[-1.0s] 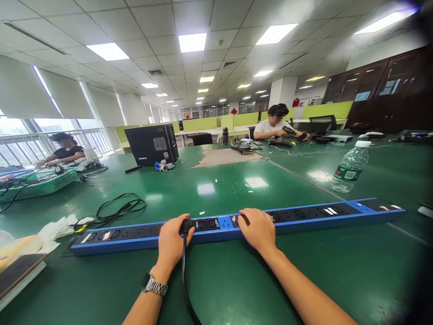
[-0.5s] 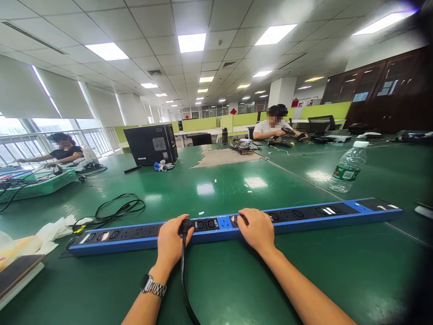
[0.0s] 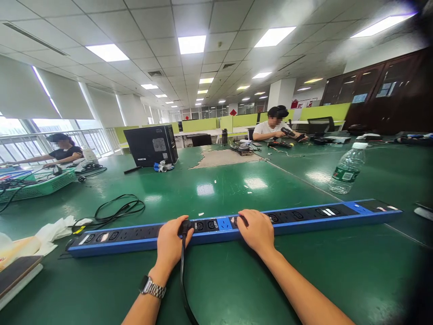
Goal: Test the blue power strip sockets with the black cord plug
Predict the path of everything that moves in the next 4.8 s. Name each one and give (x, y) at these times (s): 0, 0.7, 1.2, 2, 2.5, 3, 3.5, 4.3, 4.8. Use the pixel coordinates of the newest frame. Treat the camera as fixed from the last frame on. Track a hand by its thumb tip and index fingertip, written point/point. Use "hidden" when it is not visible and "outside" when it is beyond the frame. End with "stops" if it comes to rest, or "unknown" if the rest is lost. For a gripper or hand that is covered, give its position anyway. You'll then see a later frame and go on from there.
black power cord plug: (184, 227) (184, 228) (185, 227) (185, 227) (185, 227) (205, 220) (228, 223) (196, 217) (225, 221)
left hand: (189, 228)/(187, 218) (190, 228)/(187, 218) (190, 228)/(188, 218) (190, 228)/(188, 219) (190, 228)/(188, 219) (211, 219)/(208, 211) (228, 223)/(231, 215) (202, 217)/(199, 209) (228, 222)/(226, 213)
right hand: (240, 217)/(238, 215) (240, 217)/(238, 215) (234, 219)/(233, 213) (235, 219)/(232, 221) (235, 219)/(232, 219) (238, 217)/(236, 217) stops

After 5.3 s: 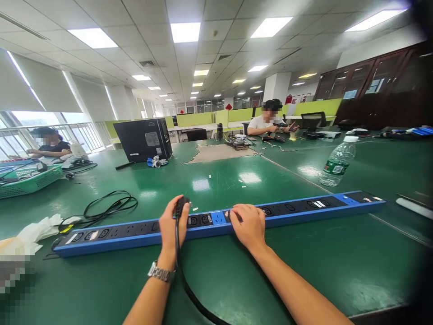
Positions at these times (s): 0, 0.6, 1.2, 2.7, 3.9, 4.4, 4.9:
black power cord plug: (181, 206) (173, 221) (168, 223) (219, 216) (220, 218) (220, 218) (244, 196)
left hand: (188, 205)/(183, 198) (180, 222)/(179, 214) (176, 221)/(174, 216) (223, 218)/(221, 211) (202, 206)/(201, 206) (209, 192)/(208, 195) (217, 228)/(210, 213)
right hand: (234, 211)/(231, 215) (234, 211)/(231, 215) (235, 212)/(232, 215) (234, 210)/(231, 213) (244, 194)/(241, 195) (219, 202)/(221, 205) (239, 195)/(235, 195)

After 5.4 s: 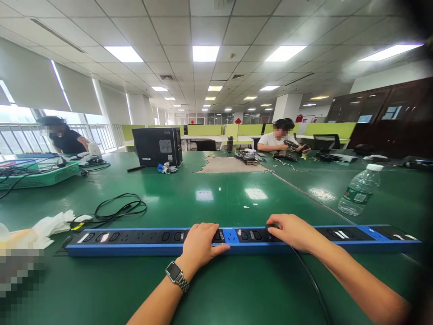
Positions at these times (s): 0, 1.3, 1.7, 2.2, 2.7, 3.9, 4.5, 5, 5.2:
black power cord plug: (273, 229) (235, 230) (233, 233) (230, 231) (187, 231) (233, 233) (227, 230) (230, 232) (231, 233)
left hand: (229, 247)/(220, 229) (196, 247)/(186, 228) (208, 250)/(203, 223) (229, 231)/(232, 222) (191, 232)/(192, 226) (237, 237)/(237, 227) (233, 232)/(233, 225) (231, 237)/(235, 228) (231, 237)/(235, 227)
right hand: (270, 227)/(268, 227) (233, 225)/(233, 228) (231, 227)/(230, 230) (240, 225)/(238, 226) (246, 228)/(247, 226) stops

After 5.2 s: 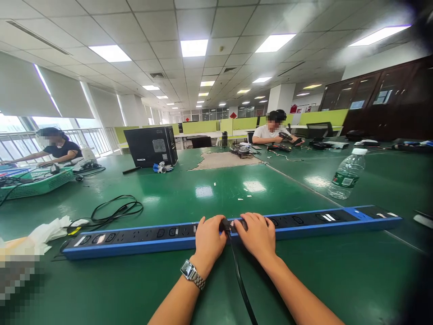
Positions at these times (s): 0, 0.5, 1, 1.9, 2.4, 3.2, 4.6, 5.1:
black power cord plug: (225, 226) (213, 218) (186, 228) (181, 230) (184, 229) (183, 233) (183, 231) (178, 226)
left hand: (223, 229)/(227, 219) (218, 218)/(217, 214) (190, 227)/(189, 221) (187, 229)/(186, 222) (188, 229)/(188, 221) (186, 233)/(186, 223) (187, 232)/(188, 224) (184, 225)/(182, 217)

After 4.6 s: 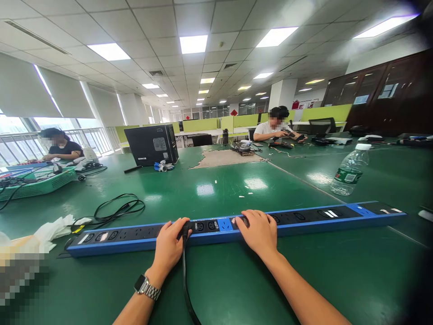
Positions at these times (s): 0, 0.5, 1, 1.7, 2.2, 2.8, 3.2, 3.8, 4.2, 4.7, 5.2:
black power cord plug: (185, 228) (180, 224) (202, 225) (218, 223) (223, 222) (225, 223) (226, 223) (226, 223) (226, 223) (215, 221) (188, 227)
left hand: (189, 229)/(190, 221) (186, 223)/(184, 215) (206, 225)/(205, 216) (222, 223)/(221, 216) (227, 224)/(226, 214) (226, 226)/(228, 217) (227, 226)/(227, 216) (226, 226)/(228, 218) (227, 226)/(228, 217) (219, 220)/(217, 212) (194, 226)/(191, 219)

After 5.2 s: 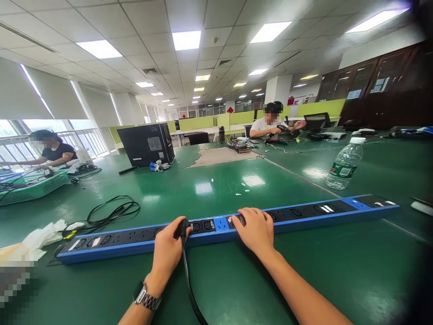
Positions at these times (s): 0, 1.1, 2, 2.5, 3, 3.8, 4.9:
black power cord plug: (183, 228) (179, 231) (174, 224) (214, 222) (219, 221) (222, 224) (175, 229)
left hand: (189, 228)/(186, 220) (184, 231)/(184, 221) (182, 224)/(178, 216) (217, 222)/(214, 213) (223, 224)/(222, 214) (222, 227)/(225, 215) (183, 227)/(181, 220)

